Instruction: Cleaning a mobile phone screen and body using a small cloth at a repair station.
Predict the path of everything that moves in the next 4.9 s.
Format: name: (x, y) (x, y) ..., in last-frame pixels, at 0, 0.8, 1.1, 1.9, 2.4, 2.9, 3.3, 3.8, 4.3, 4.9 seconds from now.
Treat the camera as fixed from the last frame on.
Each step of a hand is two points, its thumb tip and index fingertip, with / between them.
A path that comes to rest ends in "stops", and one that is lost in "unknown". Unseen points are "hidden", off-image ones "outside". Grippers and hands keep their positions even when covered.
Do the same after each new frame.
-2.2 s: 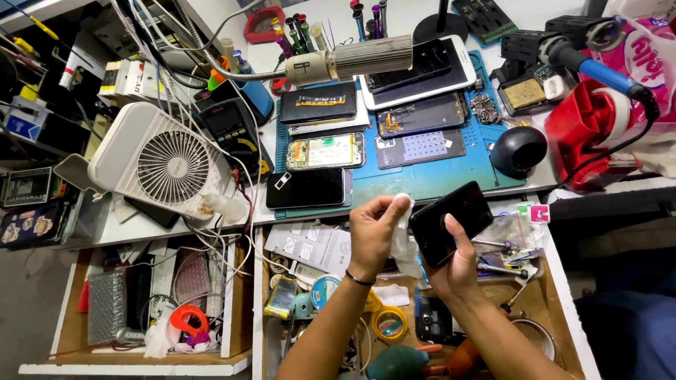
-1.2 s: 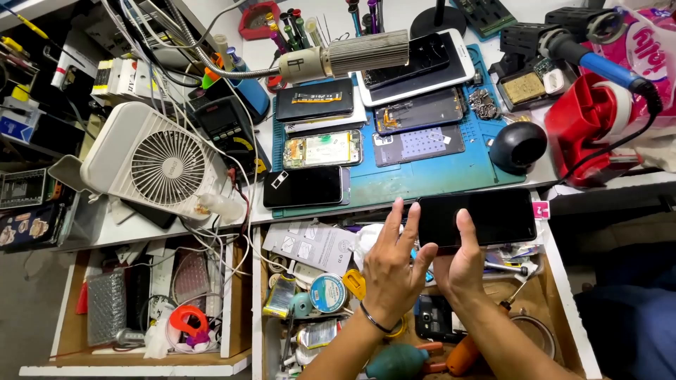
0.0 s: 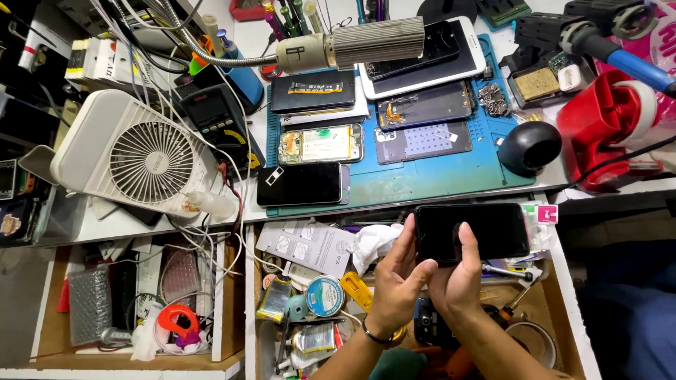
black smartphone: (471, 232) (456, 233) (447, 232) (481, 252) (473, 268) (367, 250) (388, 253) (384, 266) (387, 266) (381, 255)
left hand: (434, 262)/(411, 218) (424, 265)/(411, 250) (425, 267)/(414, 255) (412, 256)/(398, 238) (419, 257)/(397, 226) (330, 233)/(320, 211) (353, 251)/(361, 237) (343, 258)/(368, 249) (349, 259)/(369, 250) (347, 244)/(363, 241)
right hand: (468, 226)/(436, 213) (459, 235)/(425, 228) (453, 233)/(422, 228) (465, 249)/(436, 230) (448, 262)/(426, 238) (400, 254)/(371, 228) (411, 273)/(380, 248) (407, 285)/(371, 258) (411, 284)/(376, 258) (408, 270)/(386, 282)

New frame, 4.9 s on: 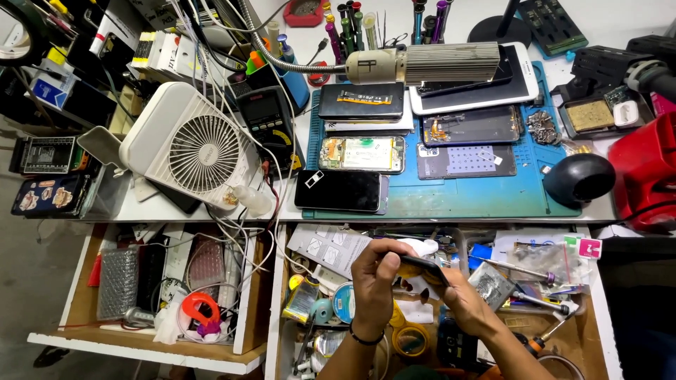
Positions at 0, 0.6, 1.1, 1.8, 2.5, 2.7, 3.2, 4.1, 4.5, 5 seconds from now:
black smartphone: (421, 268) (414, 275) (412, 277) (439, 258) (470, 242) (471, 243) (471, 245) (467, 245) (468, 245) (429, 268)
left hand: (394, 254)/(408, 252) (405, 251)/(399, 251) (402, 245)/(402, 245) (428, 251)/(395, 208) (447, 268)/(462, 239) (446, 276)/(465, 246) (437, 289)/(463, 248) (443, 287)/(461, 247) (437, 294)/(462, 249) (372, 240)/(388, 215)
right hand: (447, 287)/(418, 295) (438, 279)/(417, 304) (435, 274)/(413, 304) (465, 247)/(414, 257) (495, 235)/(444, 234) (495, 236)/(444, 237) (496, 235)/(443, 238) (490, 236)/(441, 235) (495, 237)/(443, 235) (459, 270)/(419, 270)

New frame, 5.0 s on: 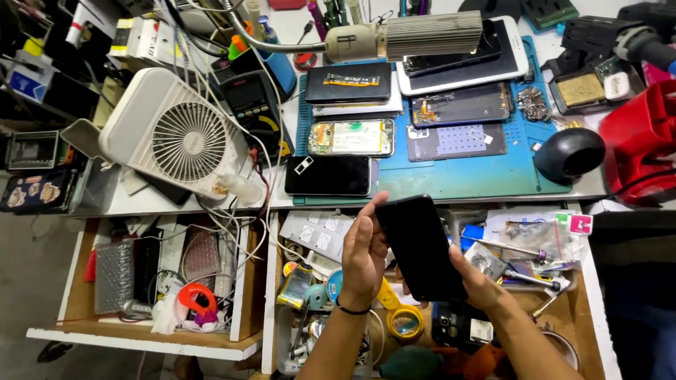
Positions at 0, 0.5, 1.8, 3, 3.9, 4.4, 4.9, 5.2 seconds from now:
black smartphone: (420, 249) (415, 261) (420, 284) (477, 234) (451, 252) (455, 256) stops
left hand: (363, 223)/(379, 198) (376, 225)/(385, 220) (399, 222)/(403, 225) (341, 225)/(360, 220) outside outside outside outside
right hand: (451, 250)/(412, 252) (443, 263)/(409, 288) (424, 256)/(411, 277) (492, 213)/(481, 187) (454, 226)/(442, 211) (456, 233)/(443, 217) stops

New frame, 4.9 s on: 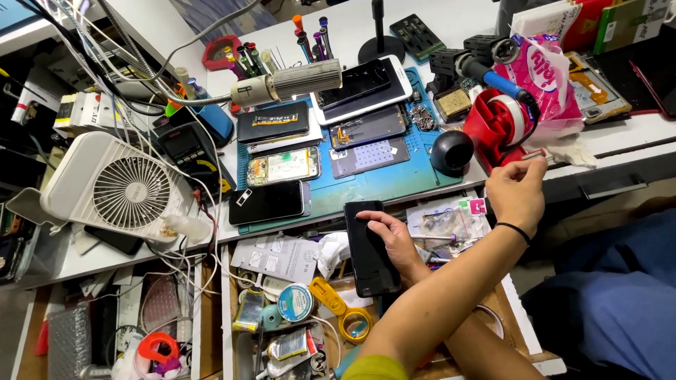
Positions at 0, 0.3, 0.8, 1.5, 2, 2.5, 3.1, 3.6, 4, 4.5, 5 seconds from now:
black smartphone: (371, 248) (370, 248) (370, 247) (368, 251) (367, 252) (370, 252) (358, 264) (356, 265) (353, 265) (355, 267) (348, 268)
left hand: (545, 164)/(540, 163) (538, 166)/(534, 168) (535, 165)/(526, 163) (538, 164)/(536, 152) (528, 167)/(536, 154) (521, 224)/(529, 182) (317, 236)/(289, 209) (326, 246)/(286, 215) (305, 242)/(272, 215) (309, 253)/(266, 226) (317, 246)/(273, 216)
right hand: (366, 228)/(354, 217) (367, 228)/(356, 217) (368, 225)/(356, 215) (366, 225)/(353, 220) (365, 225)/(354, 220) (366, 232)/(355, 224) (350, 254)/(337, 249) (348, 261)/(336, 258) (348, 261)/(337, 257) (351, 263)/(340, 258) (348, 274)/(334, 268)

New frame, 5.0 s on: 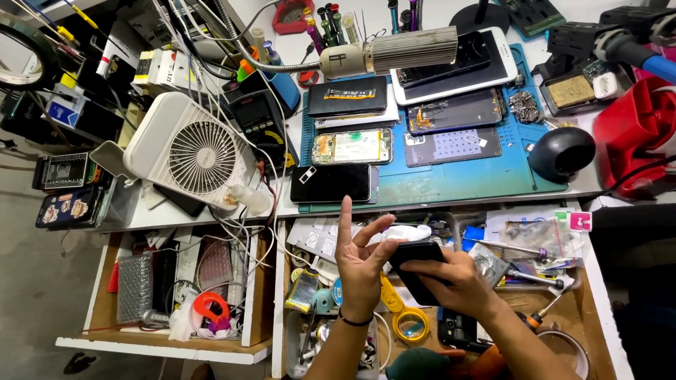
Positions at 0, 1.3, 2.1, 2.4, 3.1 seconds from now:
left hand: (394, 241)/(344, 200) (389, 258)/(345, 200) (384, 242)/(337, 199) (388, 246)/(340, 209) (376, 245)/(341, 225)
right hand: (419, 274)/(405, 266) (423, 280)/(409, 275) (424, 258)/(411, 250) (424, 259)/(411, 251) (421, 267)/(408, 261)

